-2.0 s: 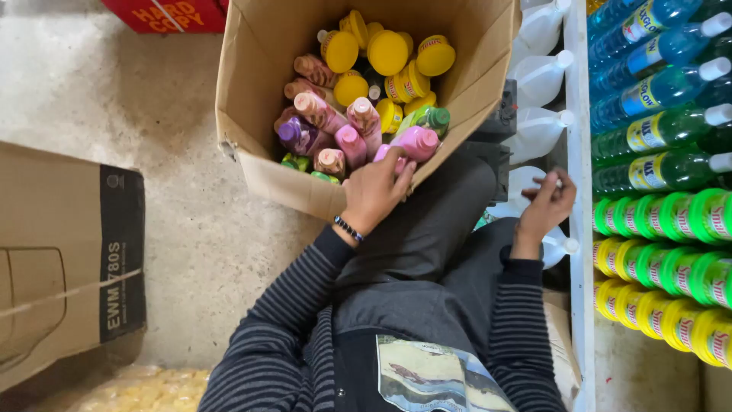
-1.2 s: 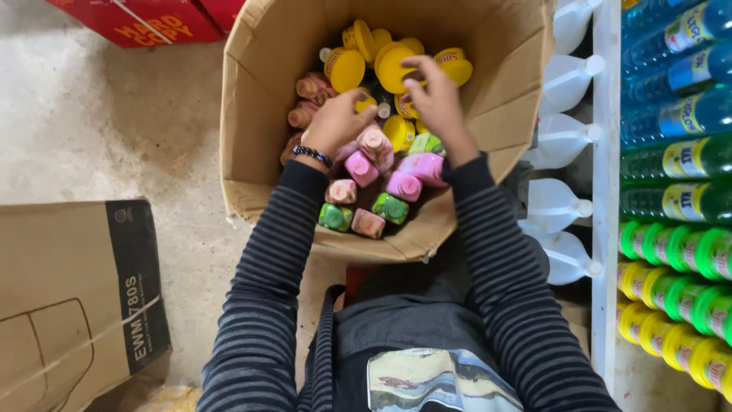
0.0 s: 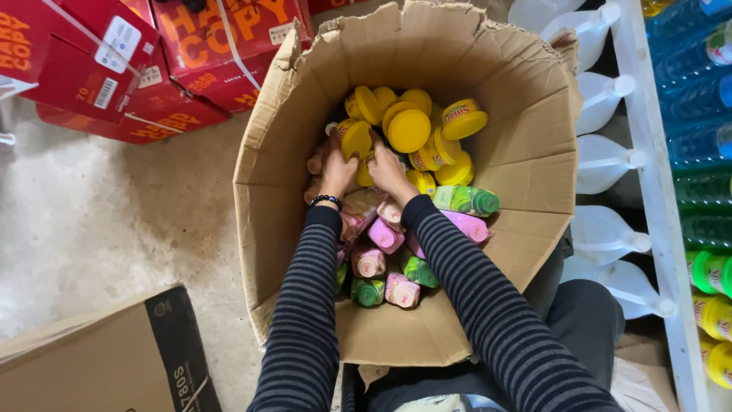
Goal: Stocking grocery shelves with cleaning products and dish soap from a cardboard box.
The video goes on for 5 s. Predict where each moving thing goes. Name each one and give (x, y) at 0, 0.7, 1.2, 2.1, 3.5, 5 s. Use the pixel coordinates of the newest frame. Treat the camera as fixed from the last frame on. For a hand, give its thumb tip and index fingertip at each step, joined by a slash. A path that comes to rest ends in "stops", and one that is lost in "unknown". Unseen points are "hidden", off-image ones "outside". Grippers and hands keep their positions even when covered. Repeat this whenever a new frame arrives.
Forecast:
yellow Smart dish paste tub: (355, 138) (358, 151) (380, 185) (495, 335) outside outside
left hand: (352, 154)/(333, 127) (360, 160)/(353, 165) (365, 180)/(351, 172) (435, 242)/(427, 227) (530, 332)/(493, 262) outside
right hand: (372, 160)/(374, 133) (367, 171)/(377, 146) (377, 197)/(390, 168) (467, 274)/(490, 249) (568, 340)/(575, 294) outside

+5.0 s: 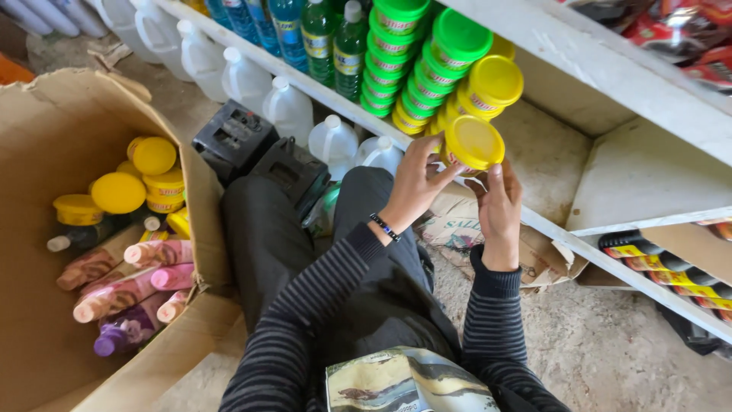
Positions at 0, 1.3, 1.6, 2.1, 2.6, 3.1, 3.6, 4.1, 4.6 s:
yellow Smart dish paste tub: (472, 144) (533, 31) hidden hidden hidden hidden hidden hidden hidden
left hand: (461, 166)/(441, 134) (503, 46)/(511, 12) (503, 42)/(516, 7) (514, 7)/(512, 12) (521, 0)/(522, 6) (521, 11)/(522, 16) (529, 12)/(523, 25) (531, 13)/(521, 1) (528, 19)/(522, 7)
right hand: (497, 166)/(490, 148) (556, 47)/(570, 28) (558, 30)/(562, 19) (564, 15)/(556, 11) (554, 12)/(545, 7) (531, 35)/(533, 18) (565, 14)/outside (686, 75)/(688, 54) (627, 27)/(628, 11)

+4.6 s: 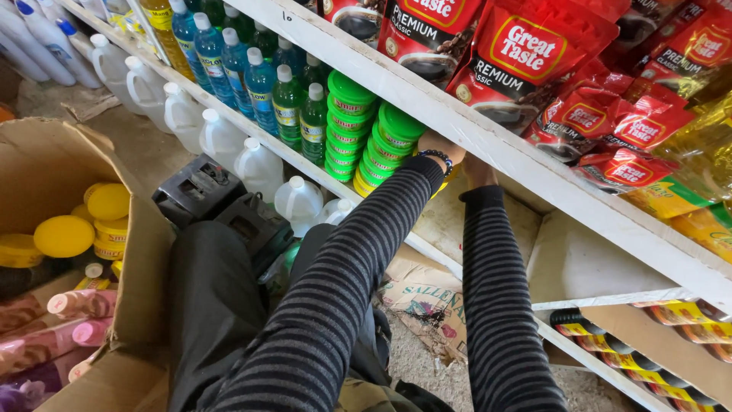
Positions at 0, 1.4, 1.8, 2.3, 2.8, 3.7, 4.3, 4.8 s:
yellow Smart dish paste tub: hidden hidden (129, 293) (129, 293) (129, 293) (129, 293) (117, 271) (117, 279)
left hand: (466, 130)/(462, 120) (220, 309)/(219, 294) (82, 365)/(58, 348) (76, 372)/(48, 359) (93, 298)/(78, 296) (132, 308)/(131, 309) (126, 282)/(126, 283) (107, 267)/(106, 279)
right hand: (531, 155)/(534, 141) (365, 252)/(370, 242) (244, 245)/(241, 248) (98, 244)/(95, 238) (52, 259)/(56, 258) (155, 281)/(160, 277) (140, 271)/(140, 272) (136, 270)/(142, 274)

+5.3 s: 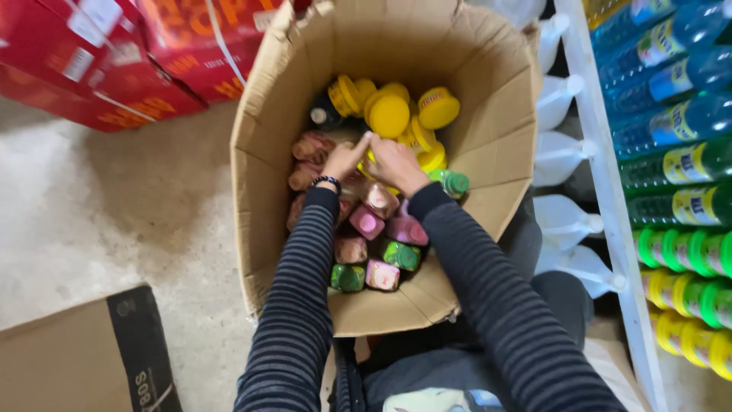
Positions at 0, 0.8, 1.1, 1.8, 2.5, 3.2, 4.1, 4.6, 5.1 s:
yellow Smart dish paste tub: (368, 162) (466, 158) (558, 215) (704, 350) outside outside outside outside outside
left hand: (366, 136)/(352, 147) (429, 128)/(437, 123) (529, 188)/(517, 172) (686, 323)/(664, 291) outside outside outside outside outside
right hand: (369, 162)/(377, 144) (466, 191)/(498, 151) (539, 240)/(587, 218) (670, 361)/outside outside outside outside outside outside

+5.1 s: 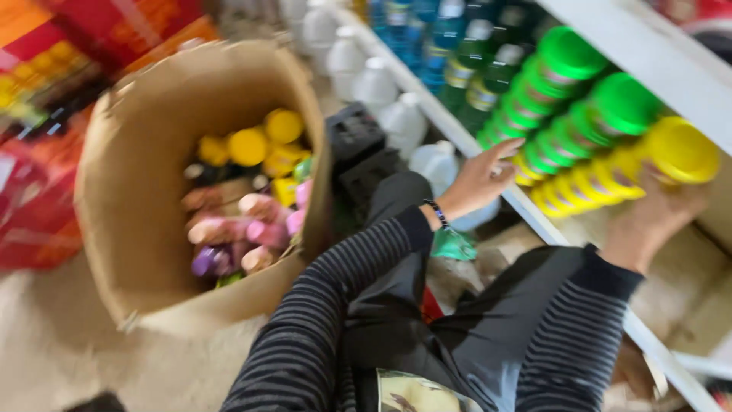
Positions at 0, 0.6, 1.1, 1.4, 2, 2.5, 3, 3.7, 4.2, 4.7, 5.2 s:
yellow Smart dish paste tub: (284, 126) (284, 126) (284, 126) (284, 126) (284, 126) (284, 126) (279, 143) (293, 150) (292, 146) (281, 144) (250, 148)
large open cardboard box of cleaning products: (206, 185) (206, 185) (220, 194) (223, 197) (202, 203) stops
left hand: (516, 170)/(519, 138) (257, 201)/(245, 189) (280, 219)/(279, 219) (287, 221)/(286, 224) (239, 228)/(231, 222) (212, 213)/(209, 213) (230, 189)/(226, 188) (262, 154)/(259, 152) (277, 149)/(269, 148) (266, 152)/(257, 142) (225, 146)/(233, 155)
right hand: (644, 167)/(700, 156) (601, 195)/(610, 191) (390, 171)/(394, 163) (258, 183)/(257, 185) (197, 210)/(196, 205) (225, 179)/(225, 178) (260, 161)/(260, 157) (297, 137)/(300, 136) (291, 135)/(292, 133) (274, 136)/(271, 129) (230, 135)/(245, 124)

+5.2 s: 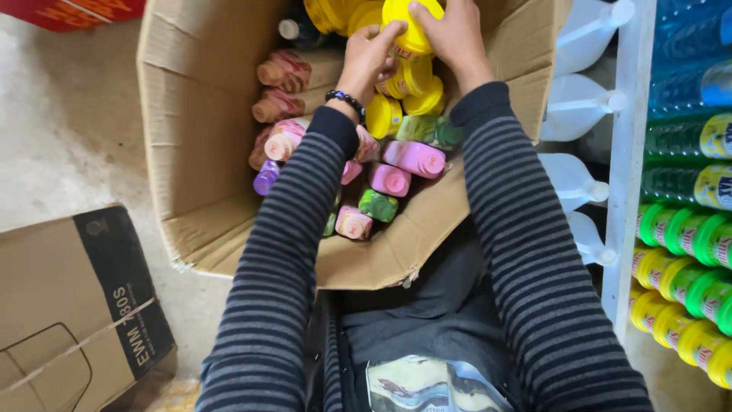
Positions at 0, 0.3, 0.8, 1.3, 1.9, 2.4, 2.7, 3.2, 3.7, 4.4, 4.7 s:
yellow Smart dish paste tub: (412, 24) (420, 29) (519, 103) (561, 237) (620, 359) outside outside outside hidden hidden hidden
left hand: (403, 23)/(398, 37) (406, 31)/(409, 36) (515, 174)/(508, 130) (593, 321)/(599, 272) outside/(662, 384) outside outside outside outside outside outside
right hand: (414, 4)/outside (437, 17)/outside (569, 176)/(571, 122) (583, 315)/(608, 269) (623, 405)/(638, 383) outside outside outside outside outside outside

